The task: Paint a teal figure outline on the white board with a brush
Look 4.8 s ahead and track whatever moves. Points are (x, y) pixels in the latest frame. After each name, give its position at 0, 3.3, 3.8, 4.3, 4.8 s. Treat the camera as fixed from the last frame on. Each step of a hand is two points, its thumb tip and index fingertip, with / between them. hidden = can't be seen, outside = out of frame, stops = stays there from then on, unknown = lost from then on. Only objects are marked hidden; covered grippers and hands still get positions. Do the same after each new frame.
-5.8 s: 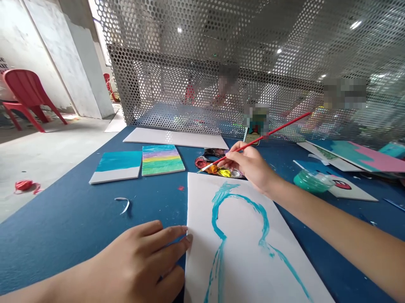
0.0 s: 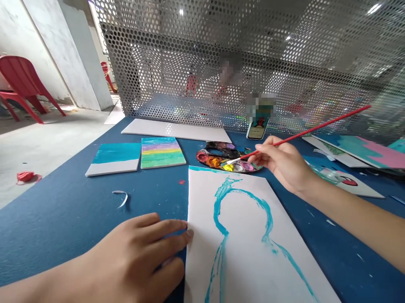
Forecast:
long red paintbrush: (297, 136) (328, 158) (325, 150) (300, 120) (316, 112)
oval paint palette with colorful wells: (227, 158) hidden hidden (219, 148) (219, 148)
right hand: (249, 149)/(265, 153) (288, 151)/(298, 150) (282, 147)/(294, 150) (264, 125)/(263, 127) (273, 118)/(271, 121)

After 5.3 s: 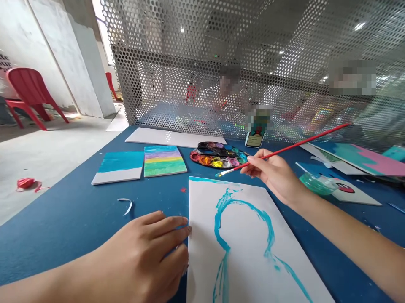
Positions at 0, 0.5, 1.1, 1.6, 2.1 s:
left hand: (190, 271)/(185, 262) (193, 257)/(181, 265) (191, 261)/(184, 267) (190, 258)/(183, 266) (183, 248)/(188, 265)

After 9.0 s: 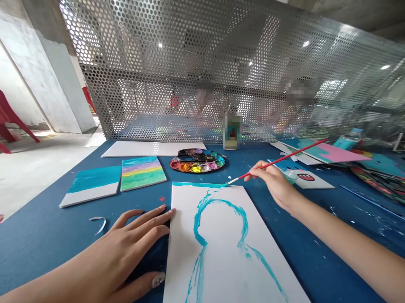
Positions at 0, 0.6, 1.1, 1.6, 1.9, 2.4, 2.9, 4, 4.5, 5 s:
long red paintbrush: (276, 162) (271, 157) (276, 156) (289, 154) (297, 148) (285, 154) (294, 151) (288, 152) (297, 150) (300, 149)
left hand: (159, 267)/(182, 223) (160, 269)/(180, 230) (161, 270)/(181, 232) (151, 271)/(172, 229) (146, 274)/(170, 232) (145, 275)/(169, 232) (154, 281)/(165, 229) (145, 273)/(168, 231) (143, 274)/(167, 234) (144, 272)/(170, 232)
right hand: (243, 168)/(252, 173) (241, 165)/(248, 170) (244, 168)/(253, 173) (250, 165)/(260, 171) (252, 163)/(264, 171) (253, 161)/(267, 168) (253, 160)/(269, 168) (255, 165)/(269, 170) (257, 163)/(273, 168) (257, 162)/(274, 169)

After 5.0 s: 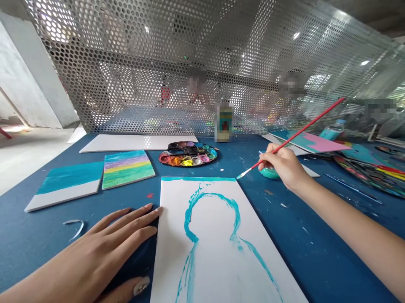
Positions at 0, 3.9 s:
long red paintbrush: (290, 139) (318, 132)
left hand: (133, 274)/(159, 231) (149, 276)/(171, 232)
right hand: (249, 154)/(265, 161) (290, 132)/(289, 132)

